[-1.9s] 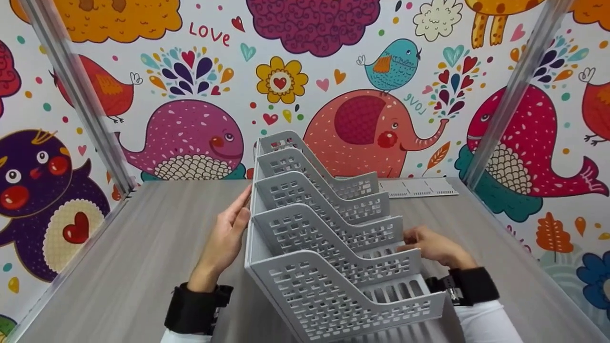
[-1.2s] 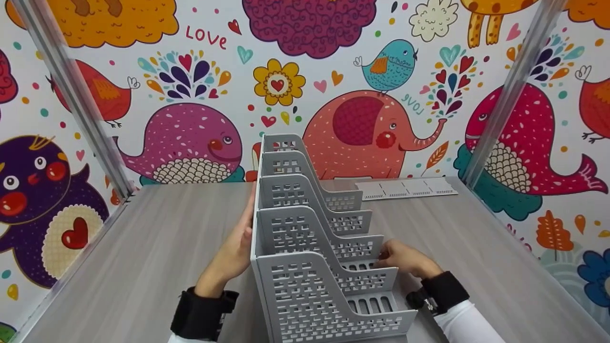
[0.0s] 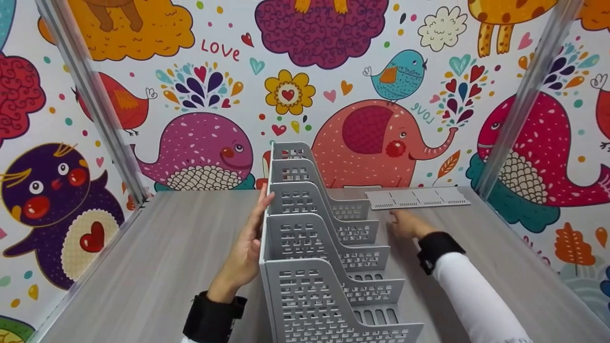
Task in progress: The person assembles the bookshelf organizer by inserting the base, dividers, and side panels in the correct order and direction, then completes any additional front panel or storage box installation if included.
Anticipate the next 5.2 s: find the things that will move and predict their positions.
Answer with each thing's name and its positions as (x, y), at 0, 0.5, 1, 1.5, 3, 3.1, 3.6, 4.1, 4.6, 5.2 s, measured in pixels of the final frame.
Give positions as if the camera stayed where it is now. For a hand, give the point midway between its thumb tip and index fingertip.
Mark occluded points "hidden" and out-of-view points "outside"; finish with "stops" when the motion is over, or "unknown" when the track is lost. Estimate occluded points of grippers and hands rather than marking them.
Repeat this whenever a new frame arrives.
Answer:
long gray front panel: (417, 197) (417, 197) (430, 215) (444, 234) (398, 238) (399, 239) (401, 238) (403, 239) (398, 239) (396, 242)

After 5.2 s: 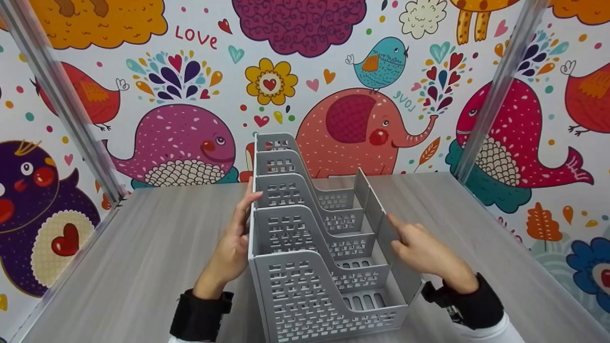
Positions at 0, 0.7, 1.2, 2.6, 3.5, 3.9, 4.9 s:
long gray front panel: (385, 230) (385, 229) (387, 229) (385, 231) (385, 229) (382, 238) (379, 242)
right hand: (389, 230) (390, 230) (391, 228) (379, 224) (375, 220) (372, 230) (370, 239)

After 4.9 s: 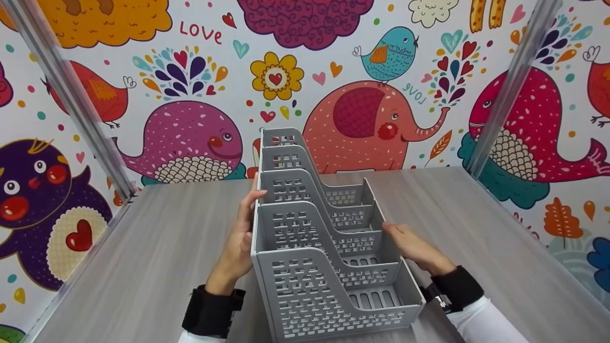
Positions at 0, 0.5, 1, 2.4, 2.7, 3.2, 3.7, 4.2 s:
gray slotted file organizer: (319, 238) (319, 237) (319, 237) (318, 238) (318, 234) (316, 225) (320, 216) (319, 211)
left hand: (258, 213) (260, 214) (260, 213) (259, 233) (257, 236) (254, 221) unknown
right hand: (378, 236) (377, 228) (357, 196) (354, 202) (357, 205) (371, 211) (389, 213) (393, 214)

